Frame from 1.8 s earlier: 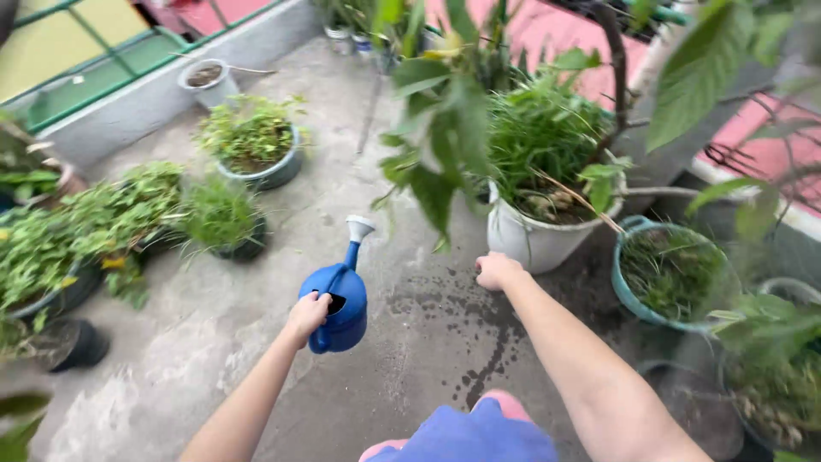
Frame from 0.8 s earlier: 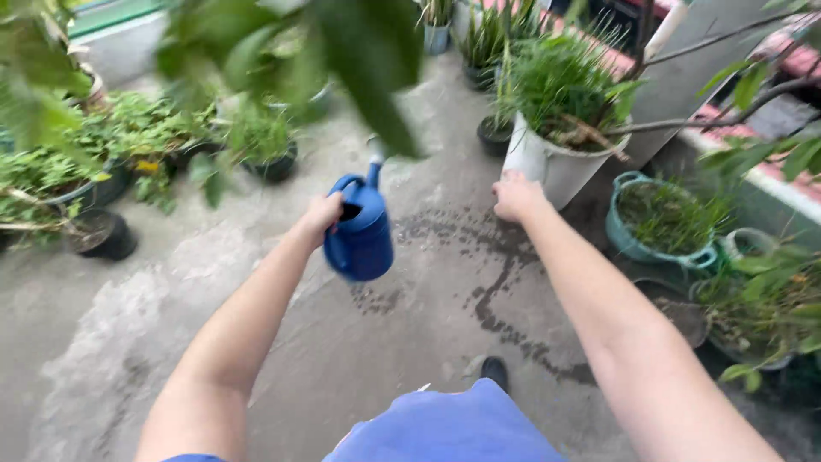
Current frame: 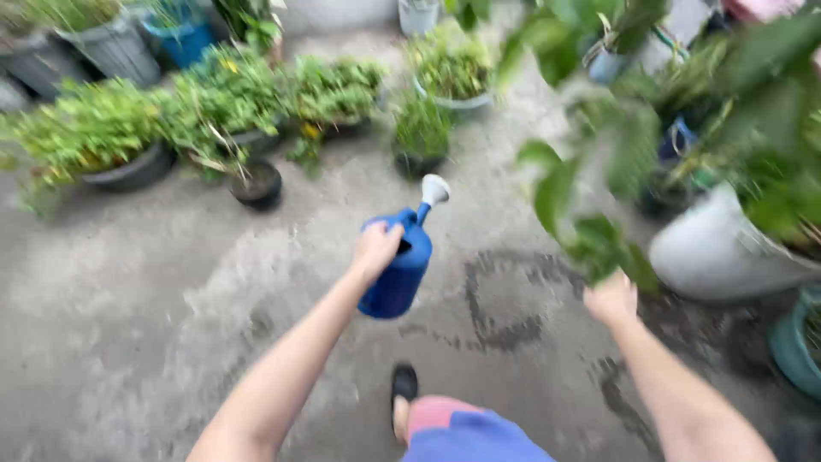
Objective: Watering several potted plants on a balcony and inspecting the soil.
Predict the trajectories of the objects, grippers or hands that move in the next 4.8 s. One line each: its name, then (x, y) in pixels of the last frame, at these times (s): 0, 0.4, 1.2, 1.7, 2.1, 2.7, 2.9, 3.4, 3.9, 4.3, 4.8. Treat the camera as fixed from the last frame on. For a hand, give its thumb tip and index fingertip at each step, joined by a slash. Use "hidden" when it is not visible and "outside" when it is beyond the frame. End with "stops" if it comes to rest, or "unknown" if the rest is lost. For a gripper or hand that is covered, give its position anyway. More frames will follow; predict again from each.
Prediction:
blue watering can: (396, 266) (341, 167) (344, 88) (359, 93) (349, 79) (350, 92) (371, 81) (411, 55) (419, 31) (405, 49) (298, 55)
left hand: (399, 229)/(395, 241) (347, 129)/(345, 141) (368, 53)/(364, 65) (387, 68)/(382, 77) (376, 73)/(370, 82) (377, 75)/(372, 85) (398, 55)/(390, 68) (436, 29)/(430, 37) (430, 3)/(426, 15) (402, 29)/(398, 42) (298, 27)/(299, 40)
right hand: (585, 284)/(599, 259) (477, 224)/(493, 195) (444, 148)/(460, 127) (451, 131)/(466, 112) (446, 136)/(461, 118) (447, 137)/(463, 121) (453, 128)/(468, 111) (481, 103)/(492, 87) (484, 104)/(494, 89) (478, 102)/(485, 86) (439, 87)/(439, 69)

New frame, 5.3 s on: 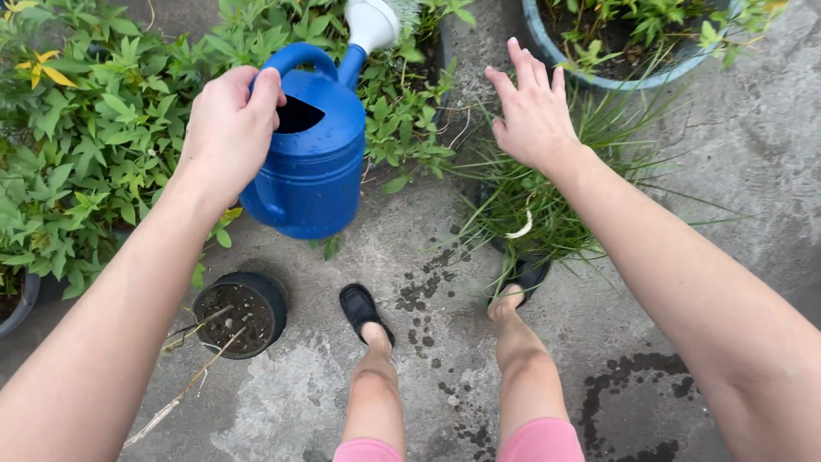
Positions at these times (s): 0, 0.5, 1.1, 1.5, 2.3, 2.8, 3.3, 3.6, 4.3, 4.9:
blue watering can: (305, 148) (256, 93) (137, 187) outside outside outside outside outside outside outside
left hand: (273, 74)/(277, 108) (303, 50)/(292, 70) (131, 92)/(145, 127) outside outside outside outside outside outside outside
right hand: (500, 125)/(491, 71) (483, 134)/(476, 82) (432, 173)/(423, 119) (358, 171)/(340, 112) (136, 153)/(113, 90) (92, 128)/(62, 59) (73, 141)/(52, 75) outside outside outside

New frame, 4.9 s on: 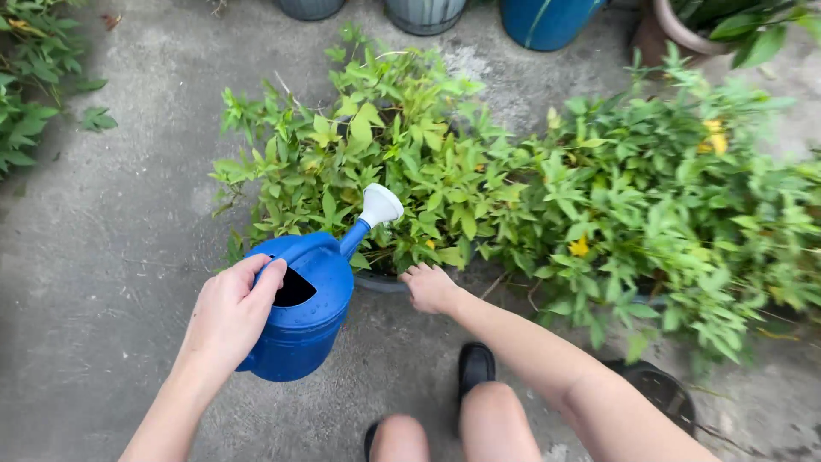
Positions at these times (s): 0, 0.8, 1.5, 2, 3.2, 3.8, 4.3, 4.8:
blue watering can: (295, 303) (295, 261) (290, 242) (294, 229) (123, 44) outside outside outside
left hand: (278, 261)/(275, 273) (329, 237)/(308, 244) (320, 193)/(297, 199) (330, 157)/(307, 163) outside/(159, 30) outside outside outside
right hand: (415, 297)/(406, 277) (427, 215)/(407, 195) (433, 220)/(409, 190) (421, 211)/(400, 186) (500, 161)/(508, 166) (414, 84)/(425, 90) outside outside

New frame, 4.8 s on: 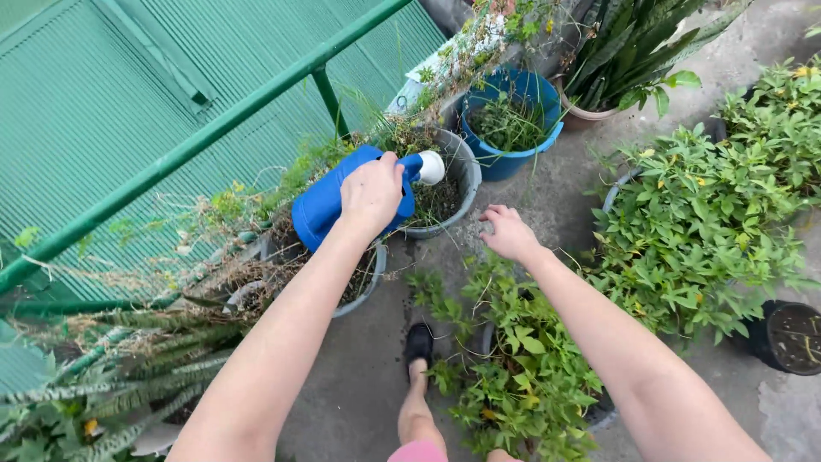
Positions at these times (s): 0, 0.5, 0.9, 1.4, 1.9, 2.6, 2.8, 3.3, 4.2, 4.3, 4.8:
blue watering can: (353, 200) (343, 160) (348, 163) (401, 93) outside outside outside (476, 67) (516, 340) (519, 356) (526, 428)
left hand: (401, 167)/(392, 167) (418, 151)/(410, 151) (416, 149)/(405, 149) (477, 72)/(463, 73) outside outside outside (556, 54)/(545, 48) (582, 350)/(574, 341) (593, 371)/(581, 362) (594, 447)/(580, 434)
right hand: (481, 238)/(481, 220) (477, 240)/(478, 225) (491, 246)/(493, 230) (522, 252)/(527, 237) (534, 253)/(542, 239) (540, 260)/(548, 247) (544, 264)/(552, 251) (557, 277)/(568, 262) (624, 423)/(630, 419) (637, 434)/(642, 433) outside

